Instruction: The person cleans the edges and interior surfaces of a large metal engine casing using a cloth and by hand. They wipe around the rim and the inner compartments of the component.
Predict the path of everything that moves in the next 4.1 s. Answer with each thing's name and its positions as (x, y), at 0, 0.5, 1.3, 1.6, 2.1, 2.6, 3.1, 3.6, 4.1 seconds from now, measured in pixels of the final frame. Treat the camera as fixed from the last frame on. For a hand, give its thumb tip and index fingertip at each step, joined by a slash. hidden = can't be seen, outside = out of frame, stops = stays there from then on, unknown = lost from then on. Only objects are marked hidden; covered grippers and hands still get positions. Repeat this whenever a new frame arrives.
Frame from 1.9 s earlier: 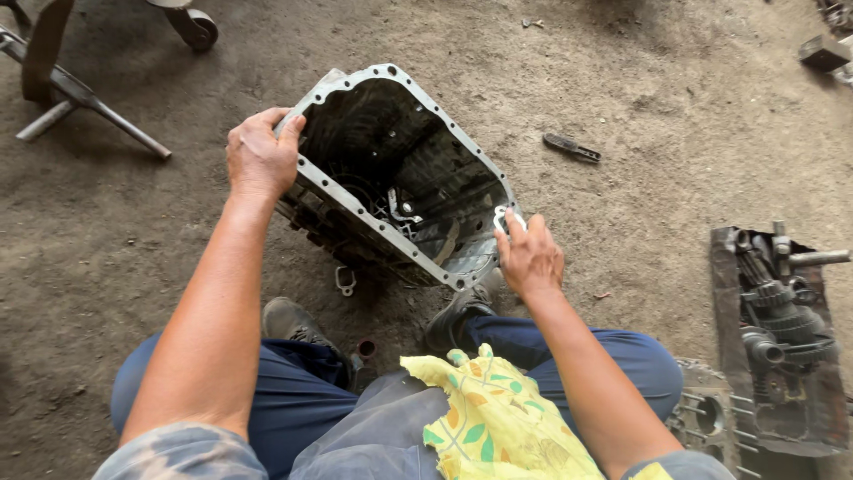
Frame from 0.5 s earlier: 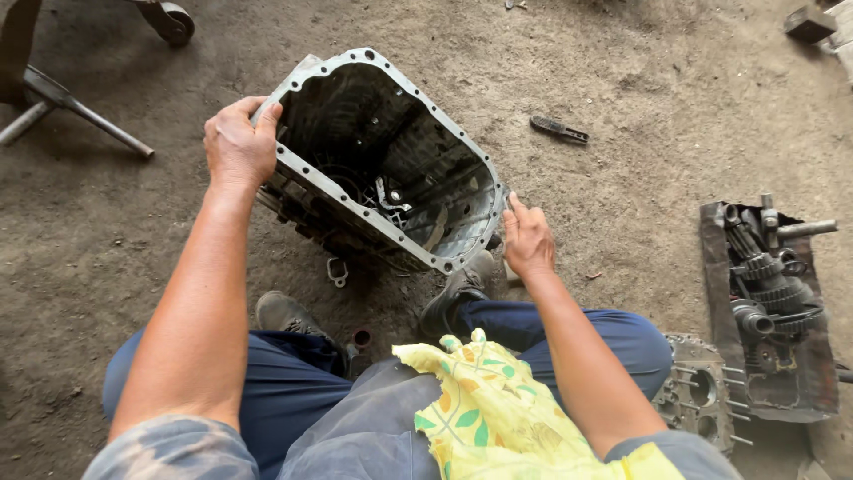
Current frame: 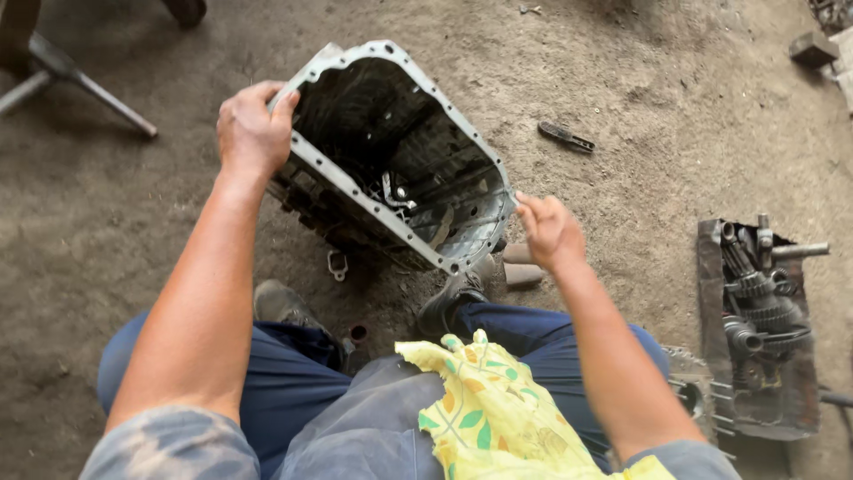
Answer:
small thin metal scraper: hidden (505, 167) (509, 188) (510, 196) (511, 188) (507, 198) (504, 208) (501, 218) (493, 222)
right hand: (516, 207)/(517, 199) (509, 163)/(518, 174) (513, 180)/(515, 188) (514, 190)/(513, 195) (513, 193)/(511, 197) (509, 204)/(506, 203) (507, 204)/(504, 205) (506, 220)/(502, 216) (500, 224)/(497, 226)

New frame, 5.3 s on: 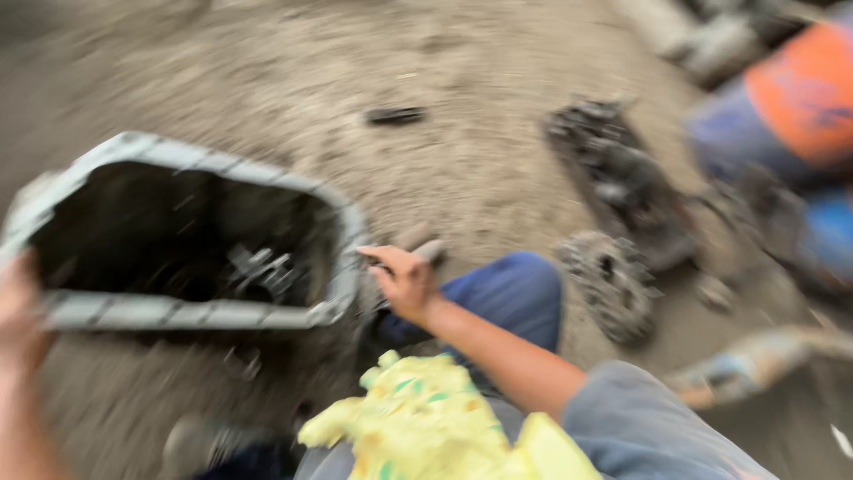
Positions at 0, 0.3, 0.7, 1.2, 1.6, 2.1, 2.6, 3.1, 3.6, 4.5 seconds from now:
large metal engine casing: (180, 293) (182, 294) (183, 297) (195, 302) (191, 298) (174, 284) (184, 287) (184, 282) (171, 289) hidden
small thin metal scraper: hidden hidden (356, 293) (353, 308) (349, 306) (343, 304) (355, 302) (366, 300) (360, 280) hidden
right hand: (374, 270)/(362, 245) (357, 301)/(340, 269) (362, 306)/(345, 271) (351, 312)/(333, 284) (350, 326)/(327, 303) (352, 313)/(335, 290) (356, 291)/(342, 268) (367, 313)/(354, 284) (349, 288)/(339, 258) (327, 325)/(316, 287)

